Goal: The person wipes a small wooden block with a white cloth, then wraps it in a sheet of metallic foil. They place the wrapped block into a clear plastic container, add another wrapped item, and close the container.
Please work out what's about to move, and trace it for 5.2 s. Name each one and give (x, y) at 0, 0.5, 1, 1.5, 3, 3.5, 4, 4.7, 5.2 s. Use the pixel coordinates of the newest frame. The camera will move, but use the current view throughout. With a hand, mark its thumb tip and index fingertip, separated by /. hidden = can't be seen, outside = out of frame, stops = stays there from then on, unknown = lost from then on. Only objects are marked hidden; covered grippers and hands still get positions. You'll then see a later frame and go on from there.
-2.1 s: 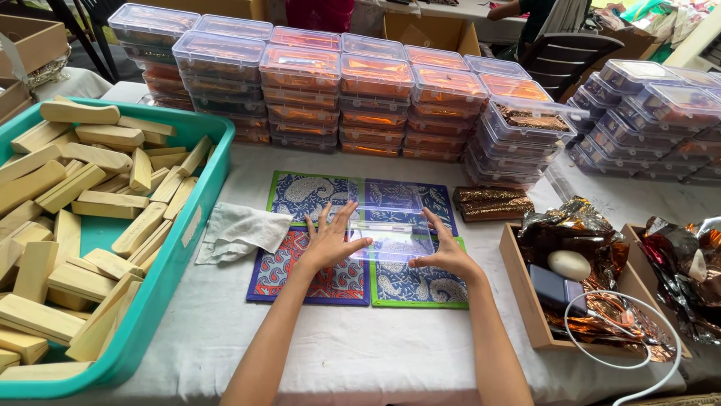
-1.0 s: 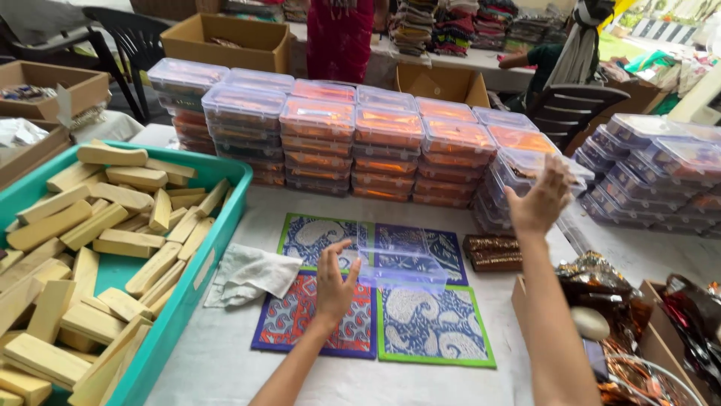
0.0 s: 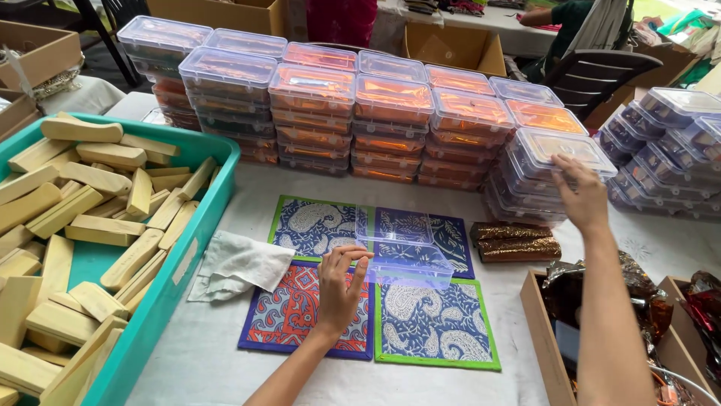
clear hinged plastic container: (403, 256) (403, 257) (403, 258) (404, 258) (392, 259) (392, 259) (392, 259) (403, 266) (396, 273)
left hand: (367, 261)/(370, 258) (368, 261)/(370, 258) (366, 262)/(372, 255) (367, 261)/(372, 257) (553, 179)/(555, 158) (538, 174)/(551, 160) (539, 184)/(555, 160) (401, 305)/(407, 290) (379, 296)/(379, 282)
right hand: (551, 175)/(553, 156) (554, 177)/(553, 161) (554, 178)/(553, 159) (554, 176)/(553, 155) (578, 181)/(566, 163) (557, 192)/(565, 165) (558, 191)/(564, 167) (502, 169)/(522, 144) (400, 274)/(398, 255)

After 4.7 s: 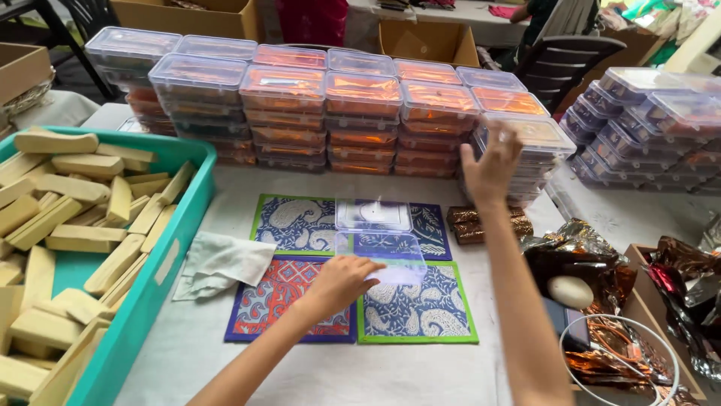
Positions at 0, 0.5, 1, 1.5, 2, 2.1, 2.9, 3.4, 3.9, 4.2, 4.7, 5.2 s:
clear hinged plastic container: (380, 248) (373, 255) (372, 255) (369, 233) (371, 251) (371, 249) (374, 249) (373, 252) (375, 253) (376, 251) (374, 254) (372, 257)
white cloth: (221, 264) (221, 264) (238, 253) (382, 252) (380, 266) (379, 264) (364, 281) (368, 286) (375, 286) (357, 280) (386, 258) (390, 282)
left hand: (378, 284)/(383, 269) (355, 276)/(354, 262) (278, 248)/(256, 231) (355, 240)/(344, 225) (342, 244)/(324, 224) (340, 247)/(326, 224) (334, 249)/(335, 228) (332, 249)/(334, 231) (333, 249)/(333, 230) (333, 249)/(333, 230) (332, 250)/(330, 231) (329, 249)/(327, 231)
right hand: (464, 148)/(478, 122) (377, 255)/(373, 238) (370, 262)/(374, 245) (400, 243)/(400, 237) (404, 254)/(391, 245) (391, 258)/(379, 252) (351, 268)/(338, 262) (365, 285)/(359, 284) (367, 286)/(362, 284) (347, 266)/(344, 264) (384, 270)/(381, 262) (405, 281)/(399, 284)

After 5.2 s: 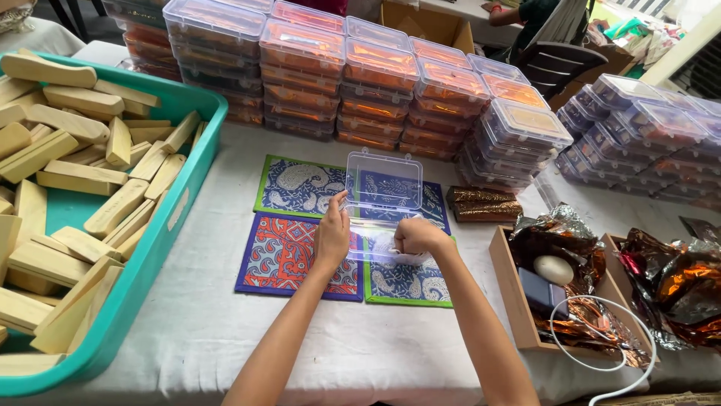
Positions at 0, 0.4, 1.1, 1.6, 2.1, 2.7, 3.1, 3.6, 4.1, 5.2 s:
white cloth: (397, 247) (378, 252) (409, 224) (373, 245) (381, 215) (209, 220) (225, 213) stops
copper foil-wrapped block: (488, 211) (488, 211) (488, 211) (488, 211) (488, 211) (488, 211) (488, 211) (488, 211) (509, 201) (460, 176)
left hand: (344, 209)/(342, 193) (347, 212)/(343, 193) (346, 210)/(343, 194) (345, 210)/(341, 192) (377, 212)/(363, 186) (265, 211)/(251, 178) (359, 231)/(362, 210) (380, 212)/(374, 196) (484, 199)/(482, 196) (456, 194)/(437, 181)
right hand: (409, 248)/(403, 251) (369, 244)/(356, 243) (405, 226)/(402, 228) (369, 246)/(361, 245) (386, 206)/(387, 193) (371, 211)/(364, 207) (395, 204)/(390, 199) (429, 210)/(428, 202) (530, 211)/(535, 206) (484, 197)/(471, 187)

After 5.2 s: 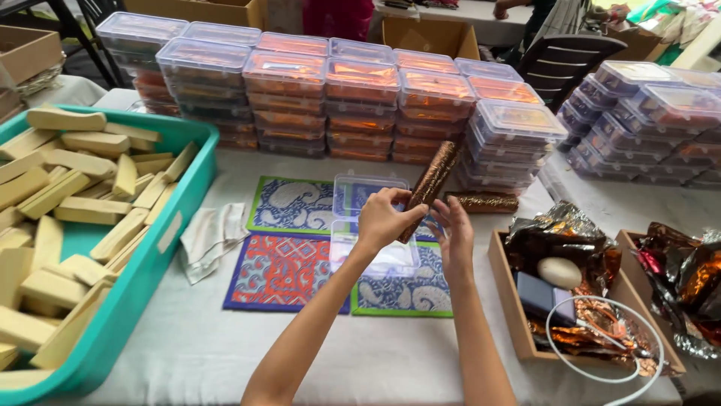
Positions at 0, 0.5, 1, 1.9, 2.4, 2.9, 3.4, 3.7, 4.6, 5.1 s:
copper foil-wrapped block: (428, 189) (401, 211) (404, 205) (372, 231) (363, 258) (363, 264) (362, 266) (364, 267) (367, 264) (370, 264)
left hand: (425, 209)/(410, 196) (402, 232)/(392, 216) (404, 232)/(386, 205) (329, 196)/(333, 186) (351, 209)/(355, 209) (353, 252)/(348, 248) (346, 259)/(346, 246) (349, 257)/(345, 253) (365, 283)/(353, 257) (369, 278)/(352, 253)
right hand: (459, 209)/(449, 198) (418, 217)/(409, 211) (408, 223)/(407, 210) (388, 235)/(384, 224) (375, 251)/(369, 247) (374, 257)/(373, 253) (373, 259)/(375, 257) (377, 251)/(379, 250) (378, 246)/(373, 244) (402, 255)/(392, 241)

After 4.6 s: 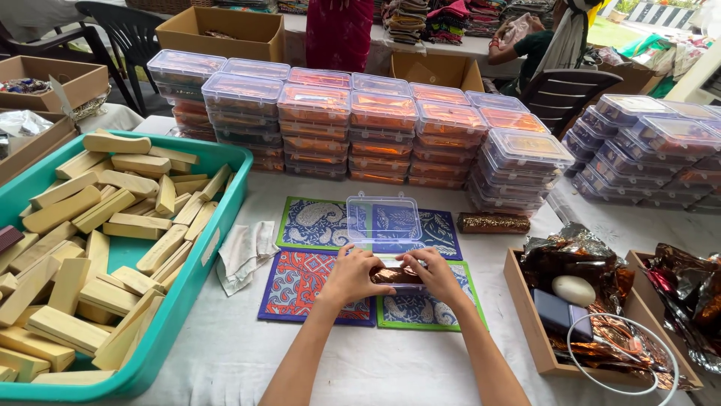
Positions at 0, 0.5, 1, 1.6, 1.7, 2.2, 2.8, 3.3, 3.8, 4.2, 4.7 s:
left hand: (393, 294)/(380, 270) (397, 289)/(379, 266) (386, 273)/(376, 261) (358, 283)/(353, 237) (359, 274)/(348, 233) (357, 272)/(348, 231) (381, 281)/(379, 271) (358, 289)/(373, 254) (388, 299)/(390, 257) (386, 293)/(384, 266) (395, 267)/(384, 240)
right hand: (405, 260)/(399, 259) (427, 269)/(417, 255) (419, 272)/(413, 262) (421, 280)/(412, 264) (425, 276)/(412, 261) (419, 276)/(412, 263) (405, 280)/(407, 272) (403, 282)/(404, 273) (404, 282)/(403, 272) (439, 239)/(443, 219) (472, 226)/(461, 214)

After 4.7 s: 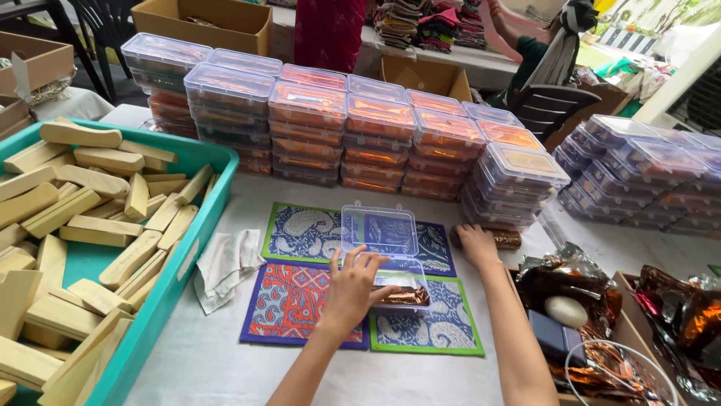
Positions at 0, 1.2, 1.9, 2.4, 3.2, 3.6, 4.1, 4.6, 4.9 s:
copper foil-wrapped block: (488, 238) (476, 230) (430, 243) (431, 247) (400, 276) (392, 281) stops
left hand: (397, 288)/(386, 259) (385, 265)/(387, 252) (402, 275)/(382, 237) (414, 274)/(409, 239) (390, 275)/(387, 268) (379, 269)/(372, 271) (370, 267)/(361, 266) (362, 269)/(357, 268) (368, 299)/(360, 268)
right hand: (469, 241)/(458, 228) (472, 235)/(469, 225) (439, 250)/(451, 234) (433, 257)/(440, 233) (407, 280)/(413, 269) (404, 281)/(412, 275) (412, 270)/(414, 270) (418, 276)/(415, 272) (419, 279)/(412, 269)

